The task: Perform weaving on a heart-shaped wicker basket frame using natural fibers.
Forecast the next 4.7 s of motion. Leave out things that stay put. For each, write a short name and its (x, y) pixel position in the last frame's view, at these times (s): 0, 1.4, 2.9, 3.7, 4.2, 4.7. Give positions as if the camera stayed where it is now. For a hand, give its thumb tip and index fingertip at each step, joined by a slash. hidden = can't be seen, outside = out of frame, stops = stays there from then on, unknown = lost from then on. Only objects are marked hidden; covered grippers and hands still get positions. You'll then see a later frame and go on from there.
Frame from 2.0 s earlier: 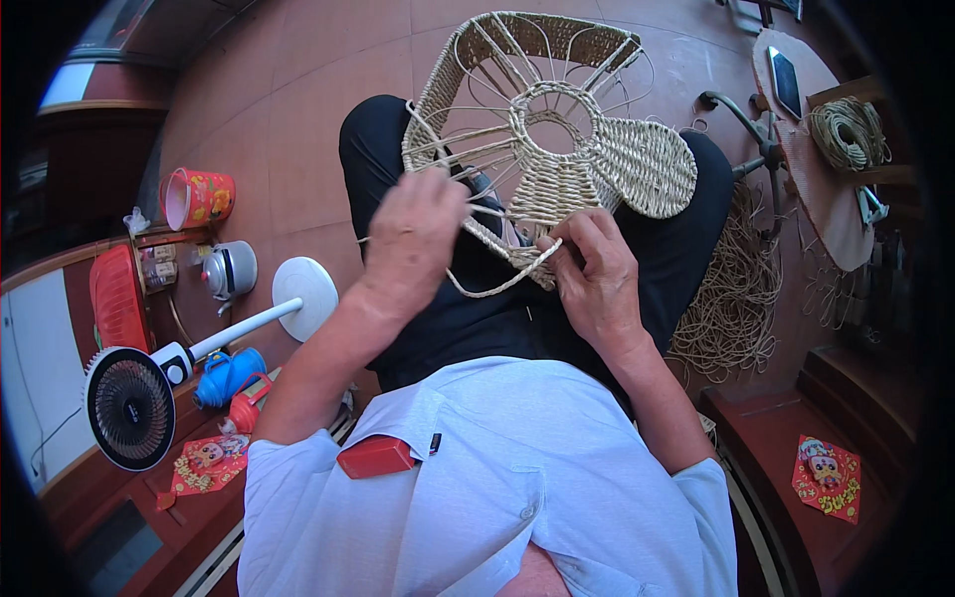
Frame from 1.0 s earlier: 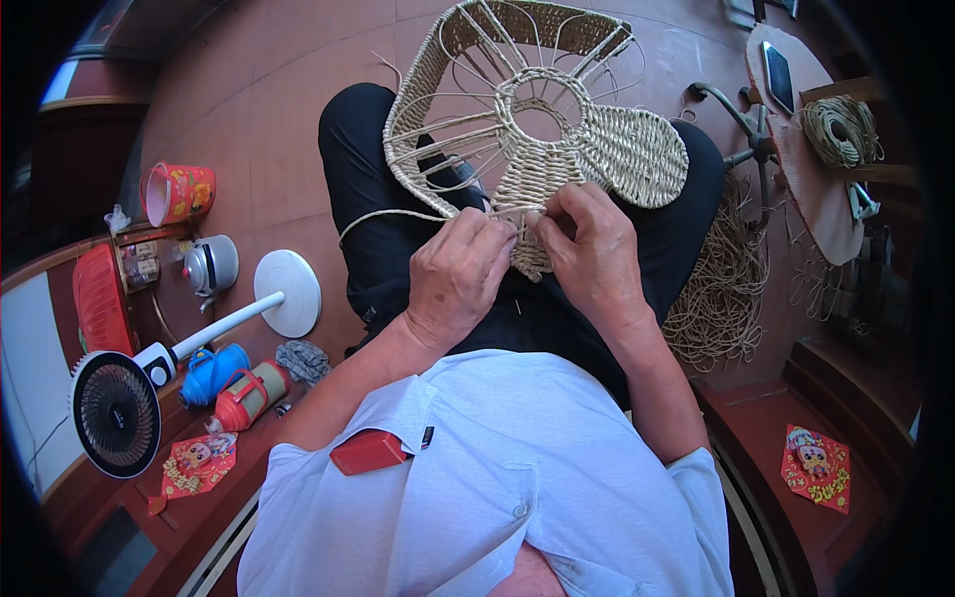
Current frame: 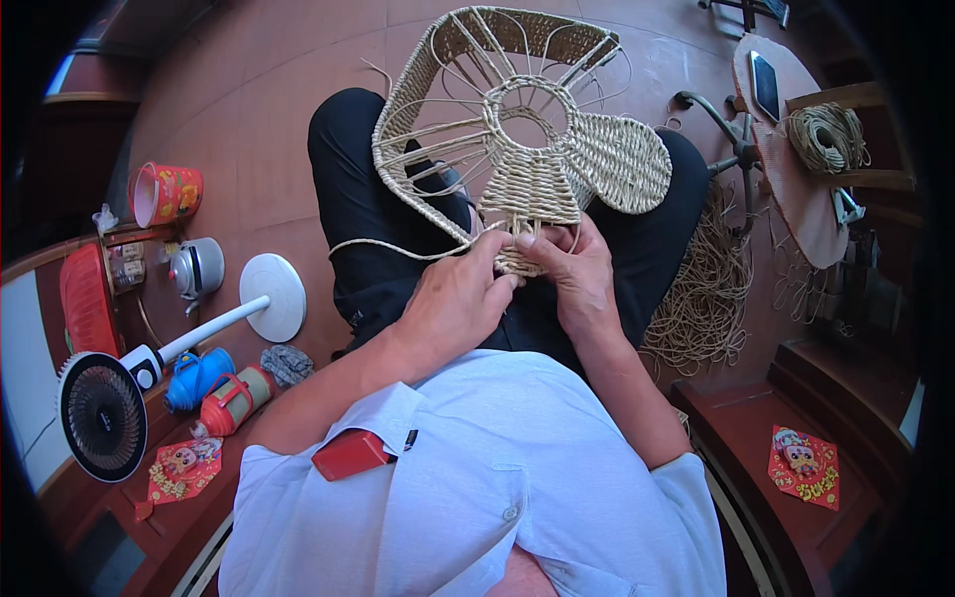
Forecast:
natural fiber weaving strand: (410, 254) (647, 257) (628, 197) (685, 262) (617, 237) (611, 226)
left hand: (516, 284)/(514, 248) (574, 263)/(573, 255) (555, 261)/(556, 245) (564, 234)/(549, 233) (545, 236)/(531, 230) (506, 218)/(507, 212)
right hand: (525, 237)/(531, 208) (722, 285)/(725, 276) (578, 241)/(569, 215) (827, 345)/(823, 343) (572, 248)/(573, 236) (552, 243)/(556, 221)

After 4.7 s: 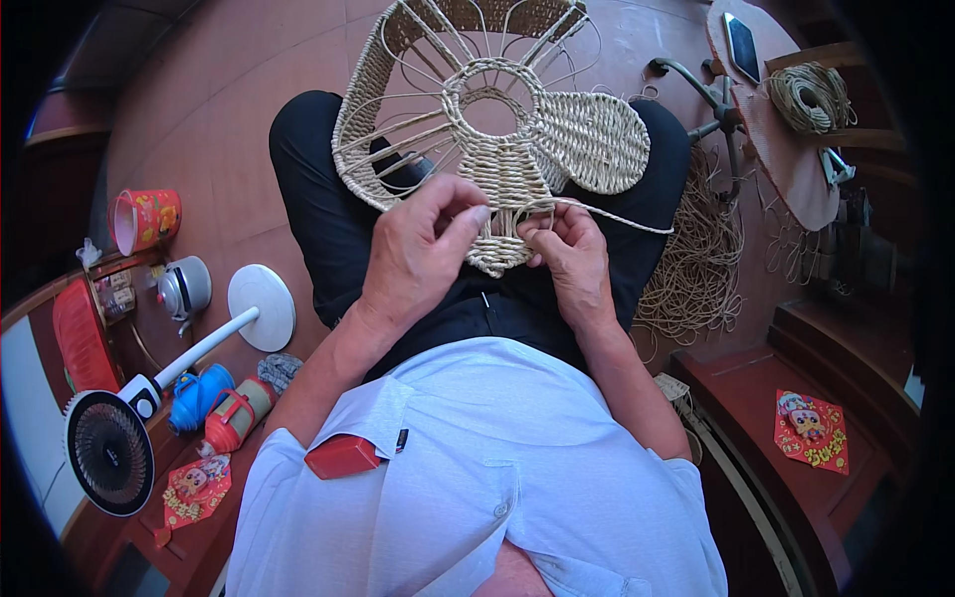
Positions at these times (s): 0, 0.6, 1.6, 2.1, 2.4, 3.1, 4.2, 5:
natural fiber weaving strand: (589, 207) (594, 218) (590, 221) (601, 230) (408, 139) (401, 131) (225, 239) (353, 175)
left hand: (478, 211)/(478, 204) (509, 236)/(513, 224) (506, 229)/(488, 223) (470, 226)/(468, 216) (361, 110)/(367, 108) (451, 217)/(439, 211) (38, 270)/(44, 273) (443, 216)/(432, 210)
right hand: (530, 229)/(532, 206) (527, 231)/(523, 229) (525, 233)/(512, 203) (511, 256)/(521, 237) (481, 259)/(473, 224) (466, 267)/(467, 224) (446, 237)/(461, 236) (458, 246)/(468, 230)

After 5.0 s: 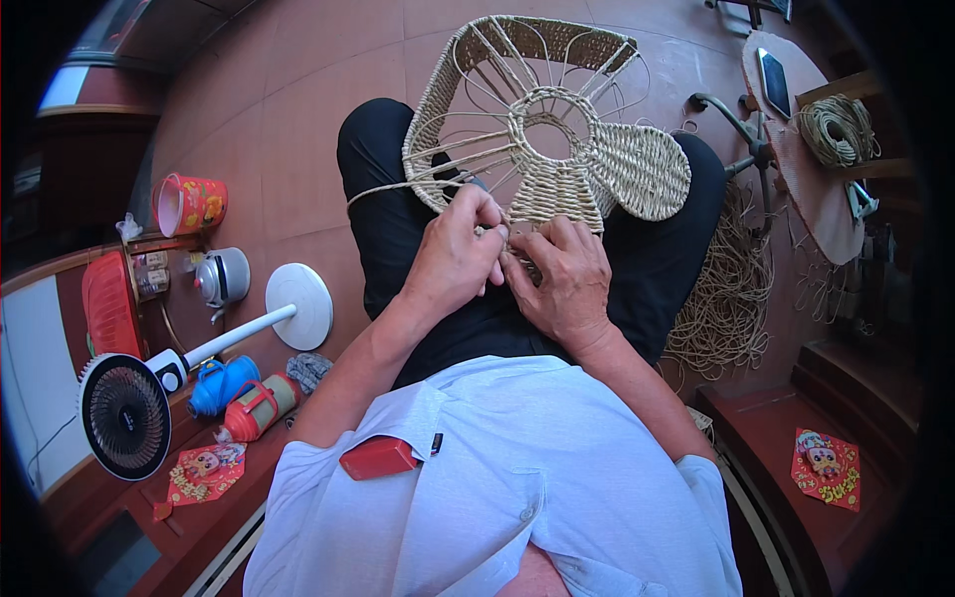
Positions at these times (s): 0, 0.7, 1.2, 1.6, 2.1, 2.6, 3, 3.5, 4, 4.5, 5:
natural fiber weaving strand: (418, 182) (399, 248) (202, 140) (483, 118) (464, 150) (466, 161) (460, 166) (456, 185) (459, 200) (644, 245) (717, 251)
left hand: (499, 229)/(490, 223) (311, 210)/(322, 189) (102, 172)/(103, 167) (512, 248)/(516, 236) (522, 271)/(528, 240) (536, 280)/(538, 246) (525, 273)/(517, 243) (525, 269)/(515, 245) (530, 263)/(528, 237) (605, 269)/(606, 252) (597, 252)/(592, 248)
right hand: (511, 259)/(521, 245) (493, 261)/(500, 247) (519, 239)/(531, 236) (550, 233)/(563, 229) (572, 228)/(583, 208) (551, 244)/(554, 212) (553, 243)/(561, 208) (560, 236)/(574, 205) (591, 238)/(580, 229) (700, 267)/(698, 255) (844, 297)/(843, 296)

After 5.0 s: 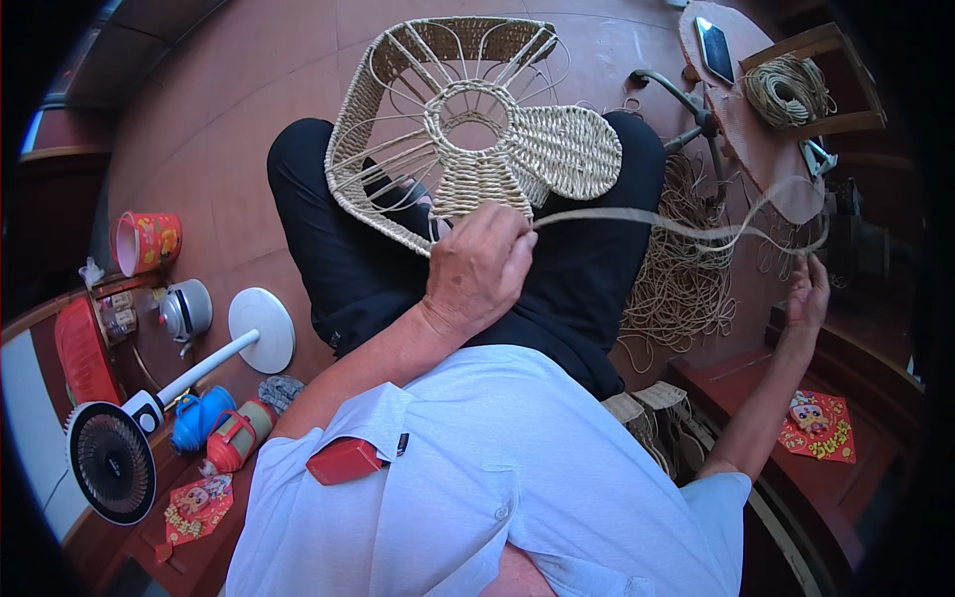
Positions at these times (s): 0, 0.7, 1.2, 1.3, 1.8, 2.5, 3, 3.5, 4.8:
natural fiber weaving strand: (664, 224) (570, 174) (591, 193) (580, 180) (559, 201) (660, 202) (595, 219) (586, 241) (580, 235)
left hand: (530, 241)/(524, 238) (463, 205)/(456, 206) (504, 226)/(497, 226) (502, 222)/(497, 224) (518, 233)/(515, 229) (522, 223)/(502, 227) (498, 227)/(484, 224) (496, 223)/(485, 219) (487, 238)/(470, 233)
right hand: (810, 254)/(808, 253) (513, 233)/(517, 202) (524, 233)/(522, 196) (522, 236)/(520, 196) (580, 247)/(570, 217) (768, 270)/(777, 254) (515, 232)/(521, 215) (514, 231)/(525, 208) (515, 241)/(499, 231)

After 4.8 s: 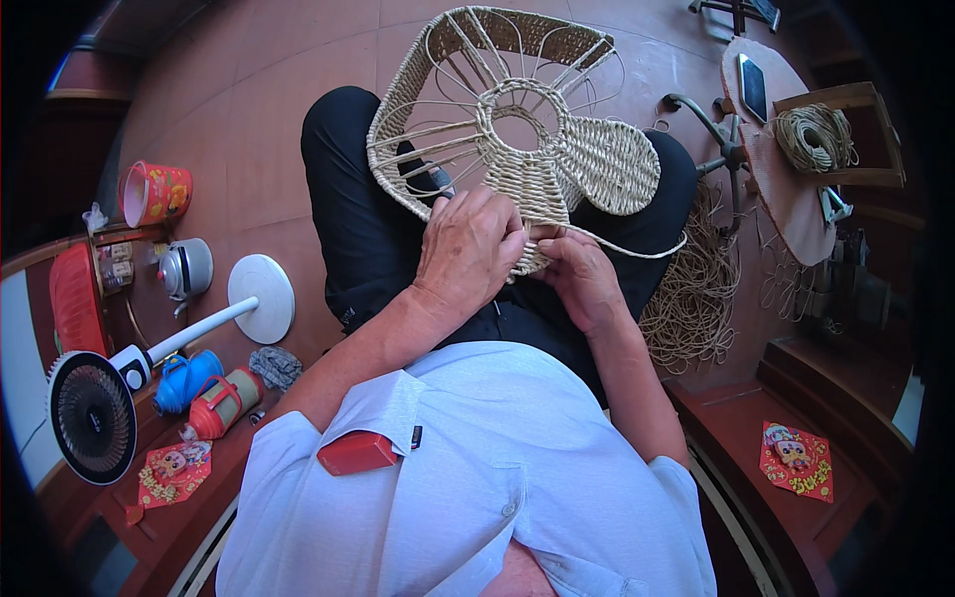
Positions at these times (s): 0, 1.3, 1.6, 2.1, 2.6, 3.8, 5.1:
natural fiber weaving strand: (609, 246) (531, 230) (540, 252) (402, 241) (278, 198) (429, 140) (309, 140)
left hand: (519, 236)/(503, 228) (478, 222)/(465, 220) (468, 219)/(459, 211) (340, 211)/(352, 198) (88, 167)/(93, 164) (462, 225)/(466, 165) (116, 130)/(115, 121)
right hand: (544, 243)/(529, 231) (481, 267)/(485, 234) (480, 265)/(491, 230) (463, 258)/(465, 236) (471, 234)/(483, 232) (479, 248)/(485, 233) (483, 225)/(494, 221)

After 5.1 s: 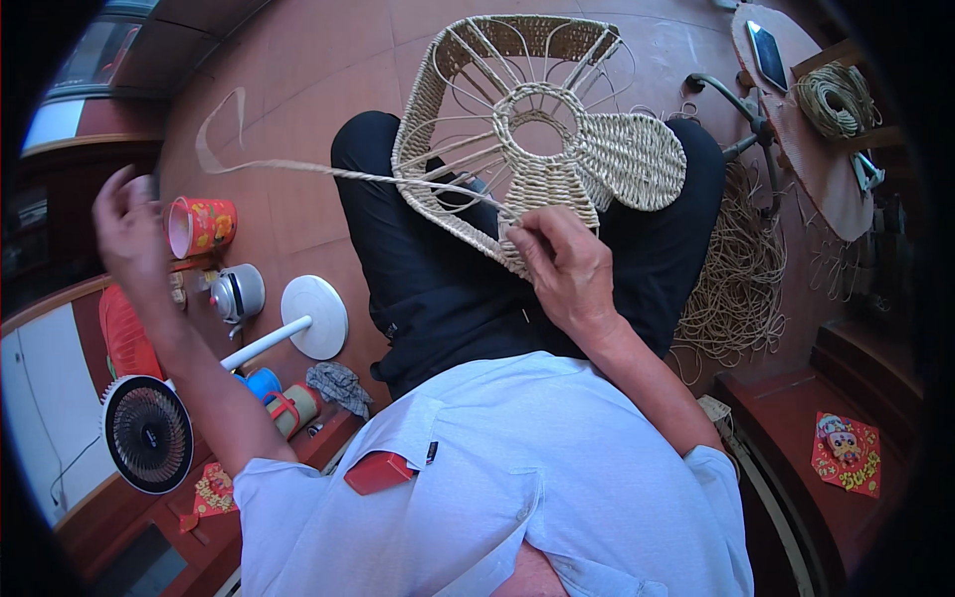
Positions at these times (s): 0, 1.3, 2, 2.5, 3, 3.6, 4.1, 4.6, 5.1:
natural fiber weaving strand: (336, 172) (428, 215) (428, 232) (429, 225) (440, 219) (453, 238) (728, 251) (645, 237) (641, 208)
left hand: (149, 181)/(147, 172) (533, 273)/(540, 248) (519, 265)/(516, 236) (520, 263)/(517, 234) (518, 265)/(512, 236) (570, 259)/(568, 243) (613, 249)/(606, 240) (570, 234)/(556, 230) (557, 229)/(552, 228)
right hand: (515, 235)/(525, 230) (566, 250)/(569, 220) (552, 247)/(547, 209) (553, 233)/(571, 203) (576, 232)/(576, 215) (624, 224)/(619, 224) (855, 265)/(854, 266) (616, 248)/(614, 229) (578, 230)/(582, 203)

